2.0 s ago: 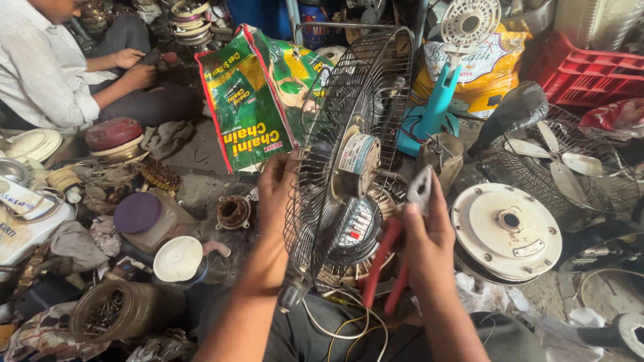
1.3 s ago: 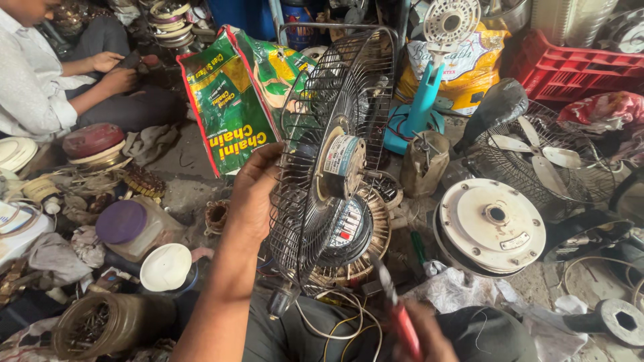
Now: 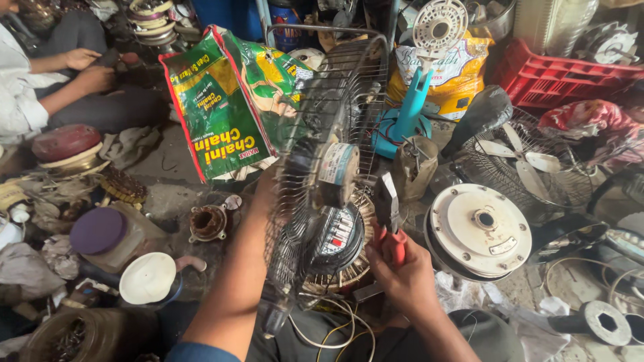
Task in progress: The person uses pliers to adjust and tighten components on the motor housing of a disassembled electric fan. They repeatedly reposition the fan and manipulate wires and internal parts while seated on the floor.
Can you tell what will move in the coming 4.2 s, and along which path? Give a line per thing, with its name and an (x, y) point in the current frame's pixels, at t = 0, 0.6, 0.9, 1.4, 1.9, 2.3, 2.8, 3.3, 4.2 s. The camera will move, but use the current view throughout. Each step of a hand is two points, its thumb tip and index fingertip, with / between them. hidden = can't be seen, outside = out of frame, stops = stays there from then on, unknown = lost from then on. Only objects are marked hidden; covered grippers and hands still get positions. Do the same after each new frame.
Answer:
black wire-cage table fan: (327, 181) (344, 177) (331, 178) (332, 178) (332, 176) (328, 177) (328, 182) (324, 187) (326, 182)
red-handled pliers: (393, 226) (415, 210) (414, 201) (407, 207) (414, 214) (421, 214) (397, 238) (360, 229) (407, 215)
left hand: (302, 152)/(310, 141) (302, 161)/(312, 153) (268, 158)/(285, 151) (285, 165)/(288, 167) (287, 166)/(289, 164) (283, 166)/(286, 165) (276, 168)/(282, 168) stops
right hand: (369, 250)/(375, 240) (436, 248)/(420, 212) (443, 235)/(417, 201) (440, 244)/(411, 209) (456, 256)/(414, 201) (463, 258)/(431, 214) (371, 257)/(379, 238) (341, 242)/(343, 234) (427, 252)/(411, 217)

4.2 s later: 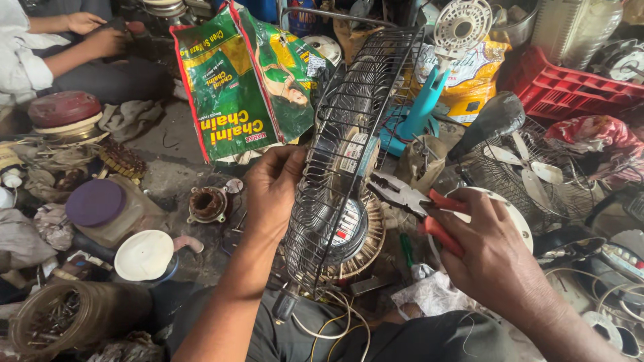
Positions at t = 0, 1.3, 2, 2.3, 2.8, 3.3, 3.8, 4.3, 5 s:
red-handled pliers: (427, 210) (414, 205) (405, 229) (386, 223) (415, 247) (424, 253) (423, 283) (409, 286) hidden
left hand: (299, 155)/(306, 153) (302, 155)/(306, 152) (300, 151)/(307, 150) (305, 154)/(310, 154) (298, 151)/(303, 150) (300, 151)/(303, 144) (302, 150)/(310, 148) (302, 152)/(308, 147) (306, 160)/(317, 144)
right hand: (443, 248)/(431, 212) (440, 240)/(434, 220) (397, 231)/(380, 227) (364, 230)/(364, 239) (385, 222)/(373, 219) (402, 240)/(392, 256) (403, 277)/(399, 291) (387, 290)/(392, 303) (393, 187)/(398, 170)

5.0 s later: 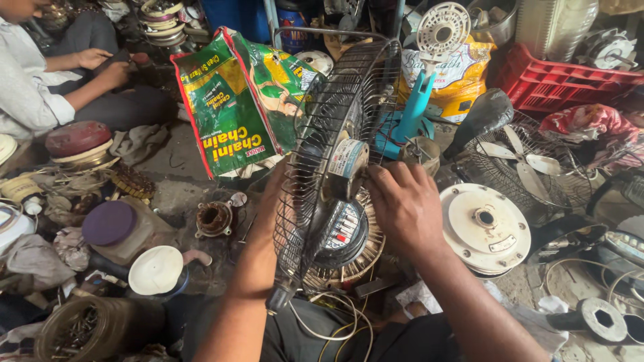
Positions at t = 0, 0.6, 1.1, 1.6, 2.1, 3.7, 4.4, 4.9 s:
black wire-cage table fan: (334, 178) (335, 176) (327, 176) (329, 176) (325, 181) (320, 176) (336, 177) (325, 177)
red-handled pliers: hidden hidden hidden hidden hidden outside outside (398, 275)
left hand: (291, 170)/(302, 154) (298, 167)/(316, 148) (291, 155)/(330, 146) (293, 154)/(331, 146) (238, 208)/(259, 174) (227, 222)/(252, 224) (327, 138)/(325, 126) (321, 142)/(324, 137)
right hand: (372, 189)/(375, 173) (371, 176)/(372, 184) (365, 182)/(369, 176) (369, 186)/(368, 177) (412, 152)/(393, 172) (404, 234)/(403, 221) outside (400, 312)/(400, 295)

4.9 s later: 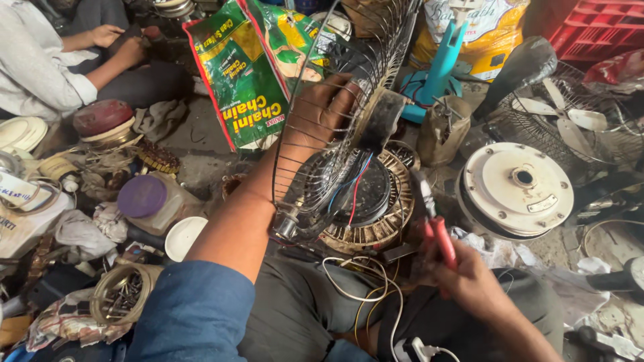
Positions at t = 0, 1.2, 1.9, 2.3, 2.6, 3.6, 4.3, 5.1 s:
red-handled pliers: (435, 221) (432, 180) (433, 158) (433, 191) (430, 160) (419, 164) (426, 190) (424, 164)
left hand: (348, 92)/(349, 88) (305, 112)/(339, 85) (315, 115)/(337, 85) (327, 109)/(338, 94) (320, 110)/(341, 83) (326, 100)/(337, 95) (326, 103)/(330, 103) (325, 107)/(332, 102)
right hand: (430, 266)/(430, 250) (486, 215)/(444, 185) (499, 187)/(471, 159) (485, 218)/(457, 188) (502, 202)/(468, 167) (493, 196)/(464, 166) (492, 232)/(454, 201) (495, 193)/(466, 162)

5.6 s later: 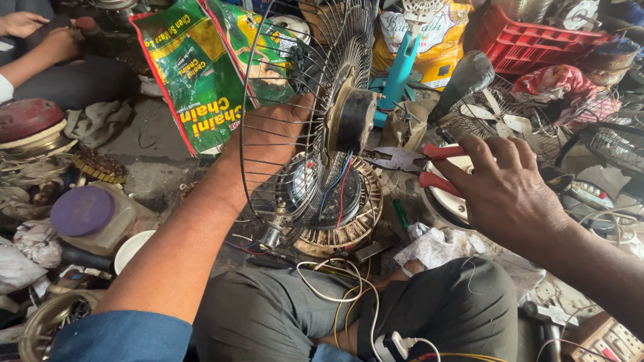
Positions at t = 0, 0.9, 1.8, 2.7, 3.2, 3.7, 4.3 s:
red-handled pliers: (421, 164) (418, 162) (417, 175) (418, 173) (419, 167) (418, 177) (415, 175)
left hand: (290, 118)/(312, 92) (287, 119)/(305, 96) (295, 113)/(303, 103) (292, 115)/(305, 95) (289, 121)/(306, 98) (293, 114)/(302, 102) (286, 119)/(302, 97)
right hand: (460, 188)/(438, 160) (452, 192)/(426, 165) (451, 205)/(421, 171) (449, 199)/(422, 169) (448, 196)/(425, 169) (444, 209)/(418, 172) (438, 210)/(418, 170)

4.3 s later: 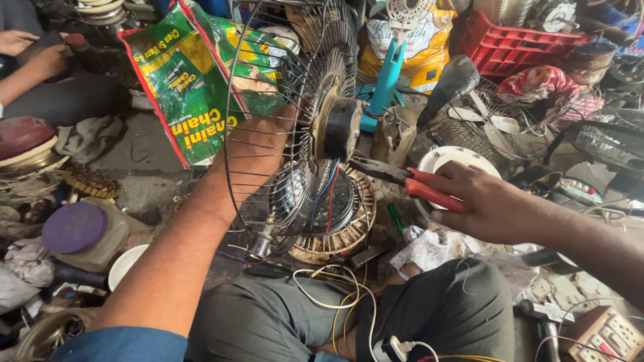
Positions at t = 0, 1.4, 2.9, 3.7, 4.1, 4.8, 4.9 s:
red-handled pliers: (406, 179) (424, 112) (421, 115) (424, 110) (424, 112) (422, 126) (425, 115)
left hand: (277, 127)/(292, 105) (295, 125)/(306, 89) (291, 133)/(306, 99) (288, 125)/(306, 101) (288, 126)/(303, 100) (287, 133)/(307, 93) (285, 135)/(305, 95)
right hand: (430, 213)/(409, 174) (466, 145)/(446, 116) (465, 144)/(437, 114) (465, 125)/(448, 101) (481, 135)/(468, 109) (458, 152)/(424, 119) (467, 144)/(439, 114)

